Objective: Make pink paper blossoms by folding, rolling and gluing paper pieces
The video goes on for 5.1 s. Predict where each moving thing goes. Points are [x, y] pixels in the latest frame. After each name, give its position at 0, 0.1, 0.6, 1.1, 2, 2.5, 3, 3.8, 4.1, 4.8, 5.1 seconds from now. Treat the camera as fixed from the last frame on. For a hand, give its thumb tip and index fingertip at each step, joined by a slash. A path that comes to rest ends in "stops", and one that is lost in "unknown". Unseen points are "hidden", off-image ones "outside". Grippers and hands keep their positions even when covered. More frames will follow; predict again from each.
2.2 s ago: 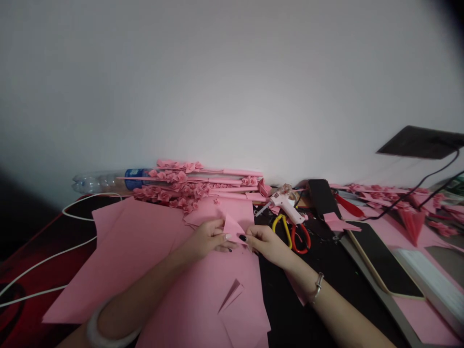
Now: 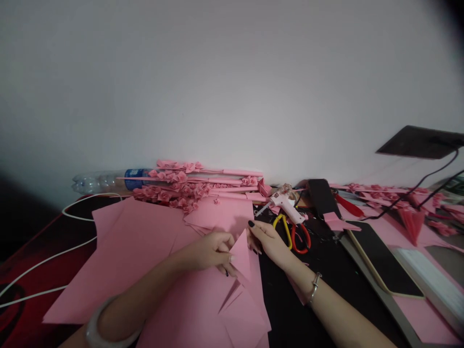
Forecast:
small pink paper square: [241, 255] [241, 245] [237, 228] [233, 232] [234, 227] [237, 231] [239, 230] [236, 246] [237, 251] [237, 239] [239, 235]
left hand: [240, 259]/[230, 253] [240, 251]/[231, 247] [236, 235]/[238, 224] [234, 226]/[235, 219] [235, 229]/[226, 230] [235, 234]/[233, 234] [230, 227]/[233, 222] [235, 239]/[231, 243] [236, 241]/[234, 245] [230, 224]/[214, 234] [226, 219]/[219, 232]
right hand: [248, 223]/[249, 242] [247, 225]/[245, 235] [238, 241]/[232, 216] [244, 233]/[232, 229] [239, 239]/[237, 225] [242, 230]/[239, 224] [249, 229]/[242, 225] [237, 240]/[239, 240] [236, 239]/[244, 244] [247, 222]/[254, 238] [251, 220]/[260, 237]

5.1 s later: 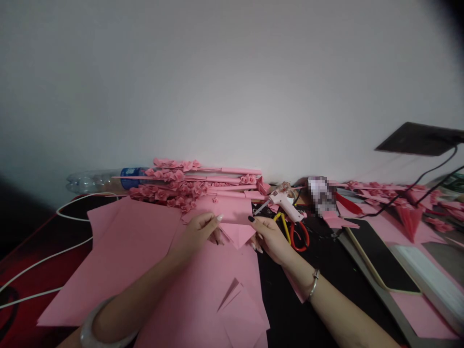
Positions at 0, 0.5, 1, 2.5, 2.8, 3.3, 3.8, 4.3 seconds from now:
small pink paper square: [237, 234] [241, 237] [236, 232] [230, 243] [232, 241] [238, 234] [242, 238] [235, 231]
left hand: [224, 218]/[217, 231] [231, 236]/[231, 236] [232, 228]/[223, 240] [235, 237]/[232, 238] [232, 229]/[222, 239] [231, 228]/[227, 230] [233, 241]/[227, 244] [235, 233]/[231, 241]
right hand: [250, 218]/[258, 236] [251, 217]/[259, 235] [239, 232]/[240, 238] [234, 240]/[249, 254] [239, 230]/[249, 249] [249, 219]/[257, 238] [246, 222]/[251, 236] [237, 233]/[237, 236]

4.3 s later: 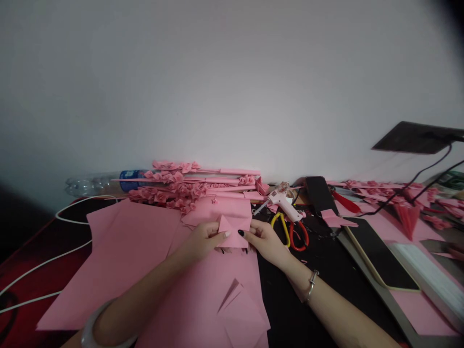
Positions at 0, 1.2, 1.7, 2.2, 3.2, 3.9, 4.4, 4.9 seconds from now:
left hand: [234, 234]/[230, 242] [232, 232]/[229, 234] [232, 236]/[234, 226] stops
right hand: [236, 234]/[236, 236] [242, 232]/[236, 231] [237, 234]/[233, 230] stops

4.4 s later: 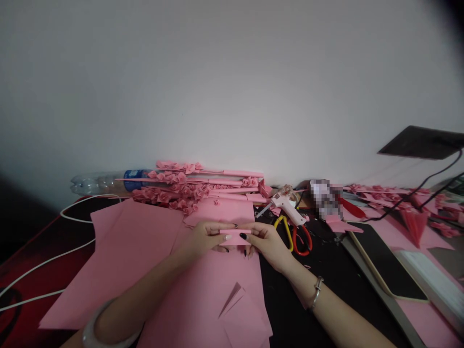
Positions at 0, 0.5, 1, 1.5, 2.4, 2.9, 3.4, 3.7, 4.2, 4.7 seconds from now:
small pink paper square: [235, 237] [235, 238] [235, 238] [235, 238] [234, 247] [238, 256] [237, 248] [236, 246] [234, 247] [238, 241]
left hand: [235, 238]/[237, 229] [233, 238]/[237, 229] [232, 238]/[236, 229] [232, 240]/[237, 235] [232, 247]/[232, 251] [239, 254]/[231, 262] [237, 246]/[231, 253] [235, 246]/[231, 249] [231, 236]/[218, 245] [231, 234]/[223, 234]
right hand: [241, 235]/[234, 229] [241, 237]/[235, 229] [241, 237]/[234, 230] [240, 238]/[237, 233] [239, 243]/[239, 246] [240, 244]/[251, 253] [244, 231]/[259, 245] [239, 236]/[245, 247] [239, 238]/[247, 250] [241, 233]/[248, 243]

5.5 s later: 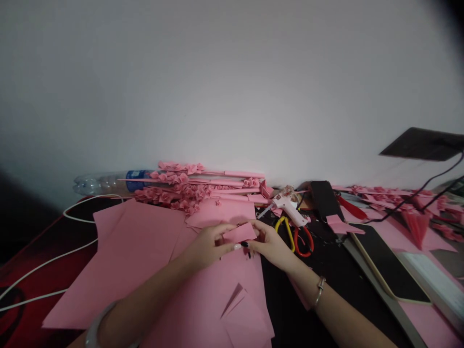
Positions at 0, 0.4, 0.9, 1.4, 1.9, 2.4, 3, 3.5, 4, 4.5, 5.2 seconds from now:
left hand: [239, 244]/[239, 230] [234, 235]/[221, 248] unknown
right hand: [241, 244]/[239, 230] [247, 229]/[249, 239] [243, 234]/[246, 243] [245, 234]/[241, 240] [249, 233]/[244, 239] [247, 230]/[241, 227] [242, 243]/[235, 230] [243, 234]/[244, 244] [243, 235]/[242, 236] [249, 233]/[244, 236] [249, 233]/[241, 224]

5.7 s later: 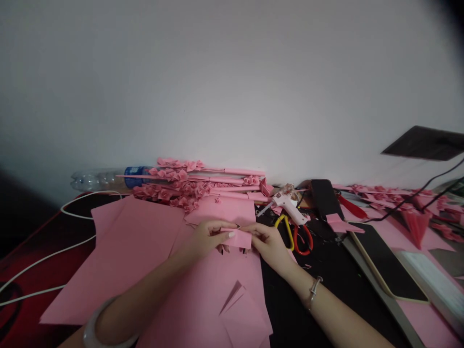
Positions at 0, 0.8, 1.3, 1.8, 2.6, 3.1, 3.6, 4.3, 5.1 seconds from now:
small pink paper square: [237, 239] [234, 237] [235, 236] [234, 237] [234, 237] [236, 249] [240, 251] [235, 246] [239, 237]
left hand: [235, 233]/[238, 228] [233, 234]/[237, 231] [233, 234]/[237, 230] [231, 235]/[236, 232] [229, 236]/[232, 238] [232, 248]/[232, 251] [234, 248]/[228, 252] [234, 237]/[234, 242] [235, 241]/[235, 227]
right hand: [245, 236]/[237, 232] [239, 237]/[236, 232] [242, 234]/[234, 228] [240, 236]/[234, 230] [241, 236]/[237, 234] [237, 242]/[244, 251] [239, 237]/[256, 246] [239, 236]/[248, 244] [245, 227]/[249, 234]

